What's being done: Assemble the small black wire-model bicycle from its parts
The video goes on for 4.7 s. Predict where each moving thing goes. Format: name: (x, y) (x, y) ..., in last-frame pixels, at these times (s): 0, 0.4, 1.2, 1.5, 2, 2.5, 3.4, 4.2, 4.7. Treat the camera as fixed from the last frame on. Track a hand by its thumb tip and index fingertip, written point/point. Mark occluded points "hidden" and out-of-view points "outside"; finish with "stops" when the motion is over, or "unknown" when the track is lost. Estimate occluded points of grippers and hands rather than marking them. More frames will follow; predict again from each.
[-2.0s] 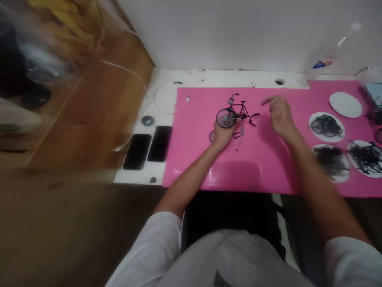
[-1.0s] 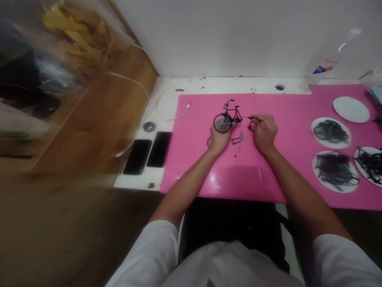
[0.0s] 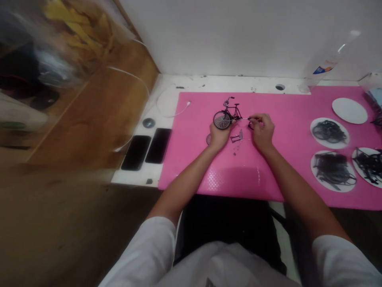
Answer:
small black-handled screwdriver: (252, 119) (251, 119) (252, 118) (252, 120) (251, 128) (251, 119) (247, 123) stops
left hand: (237, 119)/(232, 120) (236, 119)/(231, 120) (237, 119)/(231, 120) (237, 119)/(231, 119) (237, 119)/(231, 120) (238, 119)/(232, 120) (243, 124)/(237, 124) stops
right hand: (252, 117)/(249, 118) (251, 118)/(248, 119) (251, 117)/(246, 117) (246, 120)/(247, 119) (245, 127)/(244, 129) (245, 121)/(246, 122) (243, 123)/(243, 123) stops

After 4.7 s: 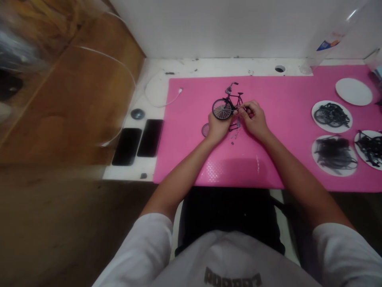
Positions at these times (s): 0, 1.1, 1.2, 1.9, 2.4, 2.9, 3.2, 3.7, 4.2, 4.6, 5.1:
small black model bicycle: (230, 104) (228, 103) (228, 103) (229, 103) (229, 104) (223, 101) stops
left hand: (241, 110)/(234, 110) (240, 109)/(231, 110) (240, 109)/(231, 110) (240, 110)/(232, 111) (240, 110)/(232, 111) (233, 106)/(226, 107) (232, 105)/(225, 106) (232, 106)/(225, 106) stops

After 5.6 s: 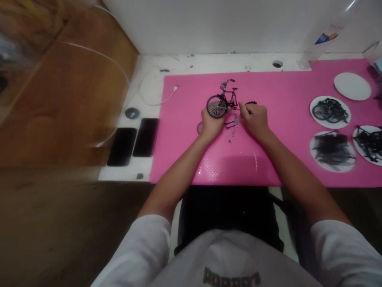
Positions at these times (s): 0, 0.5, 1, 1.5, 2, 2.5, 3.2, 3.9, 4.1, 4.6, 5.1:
left hand: (235, 107)/(227, 106) (233, 105)/(225, 106) (235, 107)/(225, 106) (233, 107)/(225, 106) (231, 105)/(223, 105) (233, 106)/(226, 105) (230, 104)/(226, 99) (233, 104)/(230, 100) (234, 102)/(231, 100) (230, 100)/(230, 100) (232, 100)/(232, 99)
right hand: (239, 103)/(242, 118) (235, 106)/(239, 111) (235, 106)/(237, 109) (236, 105)/(239, 114) (232, 109)/(234, 107) (238, 104)/(242, 117) (231, 109)/(233, 104) (233, 106)/(233, 104) (233, 107)/(233, 102) stops

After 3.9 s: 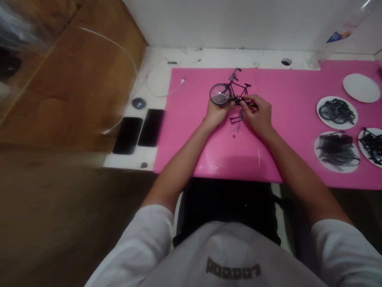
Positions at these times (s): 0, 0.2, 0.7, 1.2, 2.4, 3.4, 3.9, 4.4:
small black model bicycle: (232, 91) (232, 90) (233, 89) (233, 89) (233, 88) (224, 86) stops
left hand: (240, 99)/(237, 96) (241, 97)/(237, 96) (238, 94)/(237, 96) (239, 95)/(239, 95) (240, 97)/(238, 96) (232, 96)/(226, 94) (235, 97)/(229, 94) (234, 97)/(229, 94)

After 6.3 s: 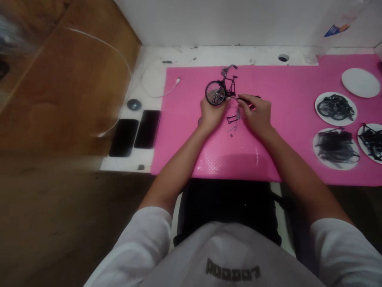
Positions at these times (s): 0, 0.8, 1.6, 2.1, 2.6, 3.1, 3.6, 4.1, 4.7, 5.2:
small black-handled screwdriver: (246, 100) (247, 101) (247, 101) (248, 101) (249, 101) (254, 88) (256, 87) hidden hidden hidden
right hand: (238, 100)/(235, 96) (238, 101)/(236, 100) (237, 99)/(237, 102) (237, 99)/(237, 103) (238, 98)/(239, 108) (261, 92)/(247, 88) (261, 92)/(251, 89) (235, 105)/(242, 97) (235, 103)/(242, 101) (235, 103)/(243, 103)

